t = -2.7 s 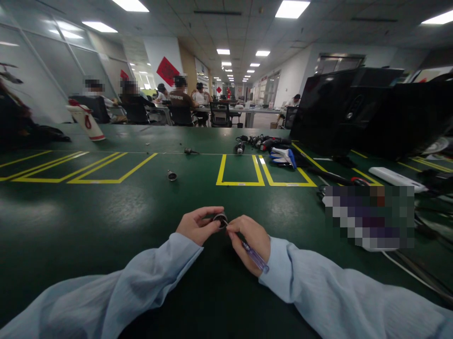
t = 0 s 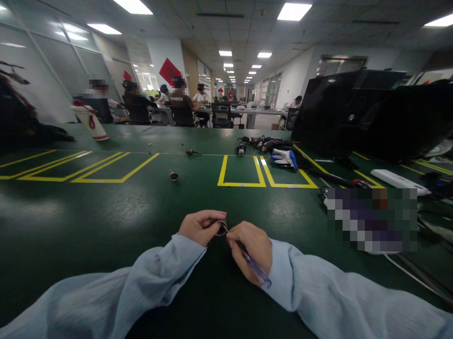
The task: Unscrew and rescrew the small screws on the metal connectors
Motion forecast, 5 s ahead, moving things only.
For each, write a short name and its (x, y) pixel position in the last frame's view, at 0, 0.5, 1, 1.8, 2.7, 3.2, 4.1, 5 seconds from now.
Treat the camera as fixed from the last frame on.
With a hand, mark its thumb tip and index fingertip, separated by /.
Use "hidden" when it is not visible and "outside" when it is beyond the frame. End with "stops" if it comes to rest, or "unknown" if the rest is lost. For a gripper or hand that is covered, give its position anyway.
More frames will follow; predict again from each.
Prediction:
purple-handled screwdriver: (247, 256) (244, 261) (244, 260) (221, 291) (265, 226) (267, 225) (263, 240) (262, 227)
round metal connector: (220, 228) (160, 179) (163, 179) (163, 179) (164, 178) (173, 210) (230, 225) (229, 223)
left hand: (223, 223)/(225, 219) (160, 176)/(157, 164) (165, 177)/(153, 161) (239, 322)/(243, 290) (172, 185)/(166, 171) (185, 213)/(174, 208) (242, 226)/(234, 230) (239, 224)/(232, 229)
right hand: (234, 243)/(227, 245) (230, 251)/(224, 251) (231, 250)/(224, 249) (198, 311)/(202, 271) (249, 219)/(247, 228) (246, 219)/(240, 228) (245, 234)/(247, 240) (249, 221)/(253, 229)

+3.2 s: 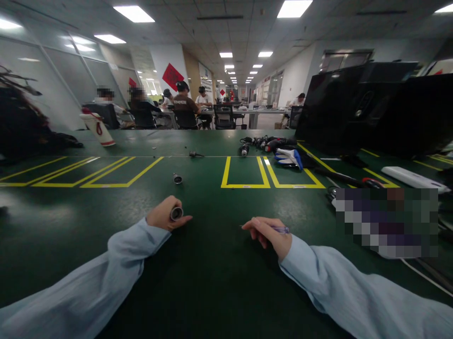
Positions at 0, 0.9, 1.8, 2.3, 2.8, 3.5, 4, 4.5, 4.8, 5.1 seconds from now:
purple-handled screwdriver: (273, 229) (269, 245) (267, 231) (268, 228) (266, 247) (267, 243) (267, 232) (268, 229) (267, 231) (266, 246)
round metal connector: (176, 214) (234, 230) (233, 227) (233, 225) (237, 232) (238, 234) (235, 228) (234, 228) (232, 227) (237, 233)
left hand: (189, 216)/(178, 211) (247, 230)/(238, 234) (244, 227)/(237, 233) (244, 226)/(237, 230) (244, 235)/(240, 236) (245, 236)/(241, 238) (243, 229)/(239, 233) (242, 229)/(237, 232) (243, 229)/(237, 232) (245, 237)/(241, 237)
right hand: (251, 222)/(245, 232) (250, 238)/(252, 245) (254, 226)/(258, 233) (254, 223)/(258, 231) (250, 238)/(248, 245) (251, 236)/(252, 246) (253, 225)/(258, 233) (254, 222)/(259, 230) (254, 223)/(258, 232) (249, 236)/(251, 247)

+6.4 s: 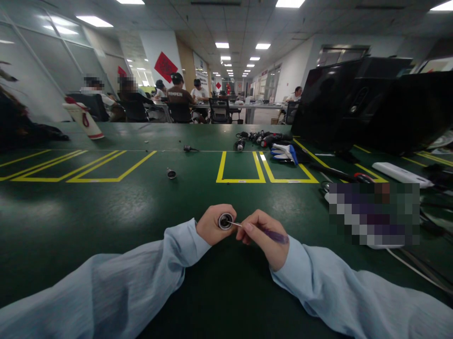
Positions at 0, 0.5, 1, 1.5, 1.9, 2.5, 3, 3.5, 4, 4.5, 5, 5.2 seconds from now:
purple-handled screwdriver: (262, 232) (259, 241) (250, 230) (257, 215) (254, 174) (250, 174) (254, 183) (246, 218) (244, 220) (242, 222) (243, 217) (243, 218)
round metal connector: (225, 221) (221, 219) (230, 224) (238, 199) (249, 169) (248, 172) (247, 178) (237, 219) (239, 221) (238, 222) (237, 218) (238, 218)
left hand: (240, 226)/(231, 227) (240, 224)/(230, 225) (238, 230)/(244, 212) (231, 214)/(230, 189) (234, 218)/(235, 196) (235, 220)/(239, 201) (234, 218)/(239, 207) (237, 227)/(234, 234) (231, 231)/(221, 235) (233, 237)/(220, 238) (230, 209)/(219, 226) (228, 205)/(218, 219)
right hand: (245, 225)/(244, 233) (245, 238)/(242, 246) (233, 236)/(238, 223) (245, 208)/(246, 208) (251, 173)/(250, 170) (246, 170)/(247, 165) (249, 183)/(246, 177) (238, 222)/(234, 217) (237, 225)/(231, 217) (236, 228)/(230, 218) (235, 225)/(231, 211) (236, 223)/(232, 213)

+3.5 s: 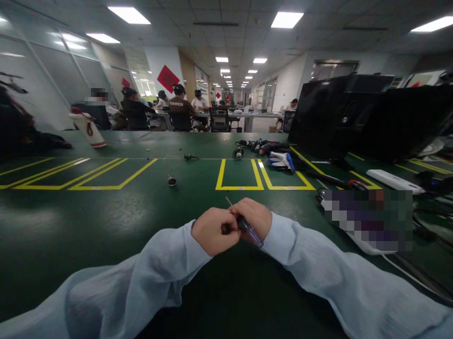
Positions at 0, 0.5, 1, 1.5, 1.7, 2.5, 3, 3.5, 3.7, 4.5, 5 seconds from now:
purple-handled screwdriver: (245, 224) (243, 226) (241, 228) (242, 222) (242, 224) (253, 181) (249, 178) (267, 208) (275, 229) (258, 246) (254, 233)
round metal connector: (236, 223) (238, 225) (237, 226) (235, 222) (236, 222) (249, 178) (247, 177) (237, 179) stops
round metal connector: (172, 181) (172, 181) (172, 181) (172, 181) (172, 181) (172, 181) (172, 181) (172, 181) (174, 182) (223, 236) (219, 235)
left hand: (236, 233)/(233, 239) (231, 236)/(221, 240) (232, 241)/(220, 243) (229, 215)/(220, 231) (228, 211)/(218, 225) (236, 225)/(229, 230) (178, 186)/(175, 187) (174, 185)/(176, 174) (178, 187)/(177, 181) (236, 244)/(228, 239) (232, 238)/(226, 239)
right hand: (237, 228)/(234, 223) (236, 231)/(230, 223) (235, 234)/(230, 223) (235, 231)/(230, 218) (235, 229)/(231, 219) (249, 181)/(250, 175) (245, 175)/(248, 172) (254, 203)/(258, 204) (260, 221)/(259, 232) (242, 241)/(244, 252) (242, 225)/(247, 236)

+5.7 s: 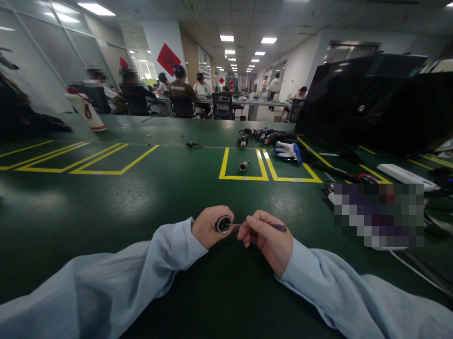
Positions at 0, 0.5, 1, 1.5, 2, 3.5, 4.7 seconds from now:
purple-handled screwdriver: (262, 226) (262, 226) (260, 234) (261, 222) (260, 225) (258, 229) (257, 245)
right hand: (247, 217)/(252, 229) (247, 219)/(251, 231) (243, 227)/(245, 238) (248, 213)/(251, 225) (246, 215)/(251, 226) (242, 221)/(243, 231) (241, 239)/(239, 245)

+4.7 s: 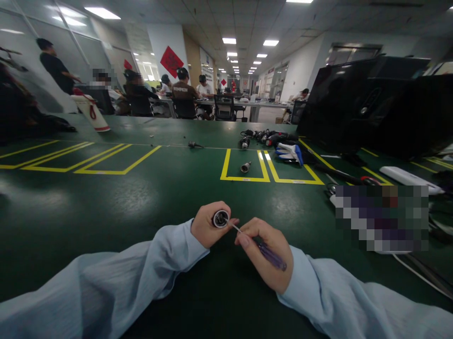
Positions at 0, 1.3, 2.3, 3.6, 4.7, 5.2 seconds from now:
purple-handled screwdriver: (259, 246) (263, 218) (271, 184) (218, 180) (232, 261) (245, 249)
round metal connector: (221, 218) (203, 171) (234, 164) stops
round metal connector: (193, 145) (193, 145) (193, 145) hidden (199, 206) (215, 216)
left hand: (238, 222)/(228, 224) (213, 172)/(208, 164) (234, 170)/(240, 158) unknown
right hand: (243, 239)/(241, 245) (252, 217)/(248, 218) (260, 179)/(259, 184) (211, 185)/(213, 179) (225, 279)/(217, 258) (240, 259)/(231, 258)

